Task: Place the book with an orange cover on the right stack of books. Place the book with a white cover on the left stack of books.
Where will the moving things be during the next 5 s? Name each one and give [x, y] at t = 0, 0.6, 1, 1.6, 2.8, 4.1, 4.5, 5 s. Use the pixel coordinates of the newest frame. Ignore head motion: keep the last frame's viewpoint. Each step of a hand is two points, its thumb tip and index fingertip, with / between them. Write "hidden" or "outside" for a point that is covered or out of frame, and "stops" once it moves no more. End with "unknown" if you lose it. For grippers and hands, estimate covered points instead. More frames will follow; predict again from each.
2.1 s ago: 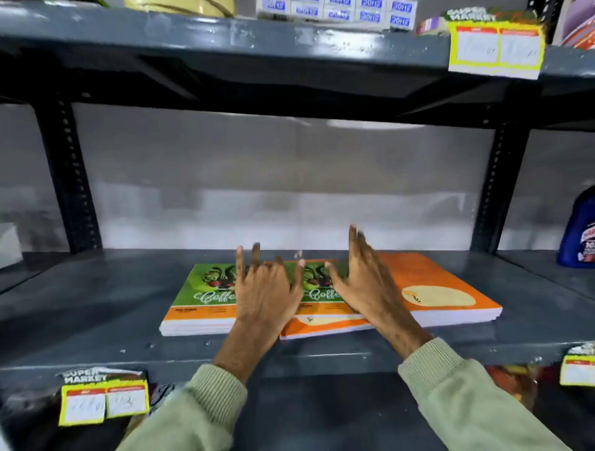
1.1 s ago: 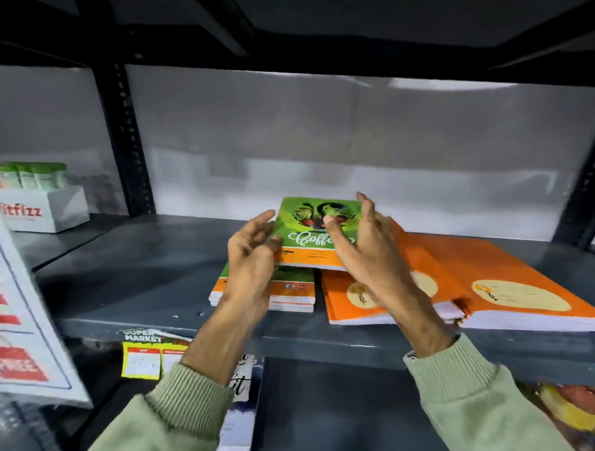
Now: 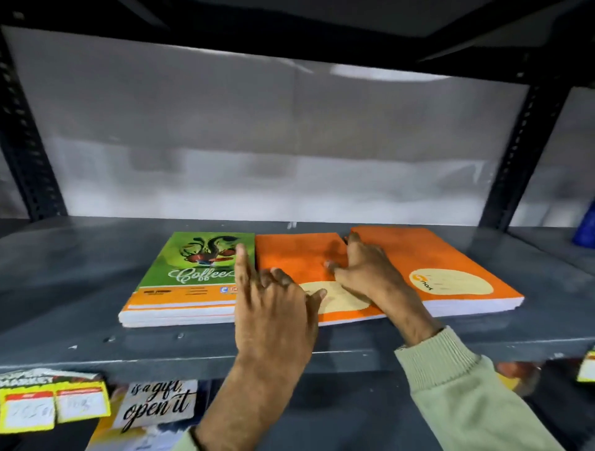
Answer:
orange notebook: [305, 270] [399, 232] [434, 250] [426, 261] [426, 261] [426, 261] [426, 261] hidden
white snowboarder notebook: hidden [327, 263] [327, 263] [309, 262] [204, 262] [198, 265] stops
orange notebook: hidden [272, 283] [272, 283] [272, 283] [272, 283] [310, 263] [393, 210] [418, 248]
left hand: [322, 286]/[272, 279] [383, 275]/[349, 249] [437, 280]/[398, 258] [338, 281]/[287, 268] [174, 271]/[167, 252] [280, 249]/[307, 255] [348, 210]/[361, 213] [395, 253]/[387, 259]
right hand: [324, 262]/[344, 249] [433, 221]/[429, 201] [461, 243]/[450, 233] [323, 255]/[334, 250] [230, 251]/[237, 245] [327, 313]/[313, 277] [474, 223]/[463, 202] [485, 261]/[464, 260]

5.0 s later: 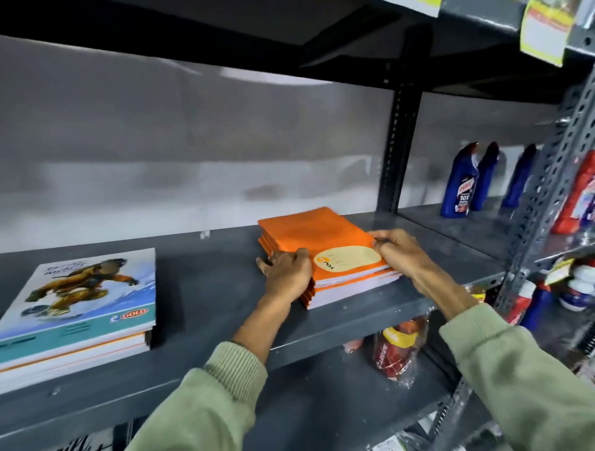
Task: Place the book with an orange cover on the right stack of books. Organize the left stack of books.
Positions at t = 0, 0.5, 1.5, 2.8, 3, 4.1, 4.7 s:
stack of illustrated notebooks: [79, 318] [79, 318] [79, 318] [79, 318] [79, 318] [64, 326] [60, 324]
left hand: [298, 248]/[295, 254] [332, 286]/[314, 261] [324, 283]/[312, 269] [331, 281]/[310, 265] [283, 254]/[256, 216] outside outside
right hand: [374, 242]/[359, 245] [373, 255]/[369, 246] [381, 268]/[377, 254] [375, 262]/[384, 233] [317, 244]/[325, 214] [126, 334]/[129, 302] [125, 337]/[129, 308]

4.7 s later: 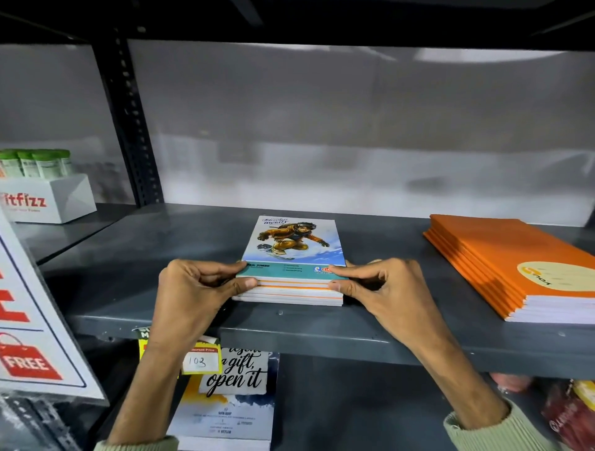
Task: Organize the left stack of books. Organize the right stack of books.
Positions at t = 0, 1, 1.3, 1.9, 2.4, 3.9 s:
white snowboarder notebook: [293, 245] [293, 248] [295, 249] [302, 247] [357, 250] [376, 245]
stack of illustrated notebooks: [292, 262] [293, 264] [294, 264] [300, 263] [356, 265] [375, 261]
left hand: [255, 283]/[246, 264] [253, 284]/[243, 261] [233, 242]/[232, 247] [253, 210]/[284, 235] [314, 192]/[308, 212] [477, 233]/[480, 242]
right hand: [334, 288]/[333, 265] [332, 296]/[329, 266] [351, 255]/[346, 236] [342, 230]/[327, 240] [421, 205]/[406, 211] [583, 246]/[549, 256]

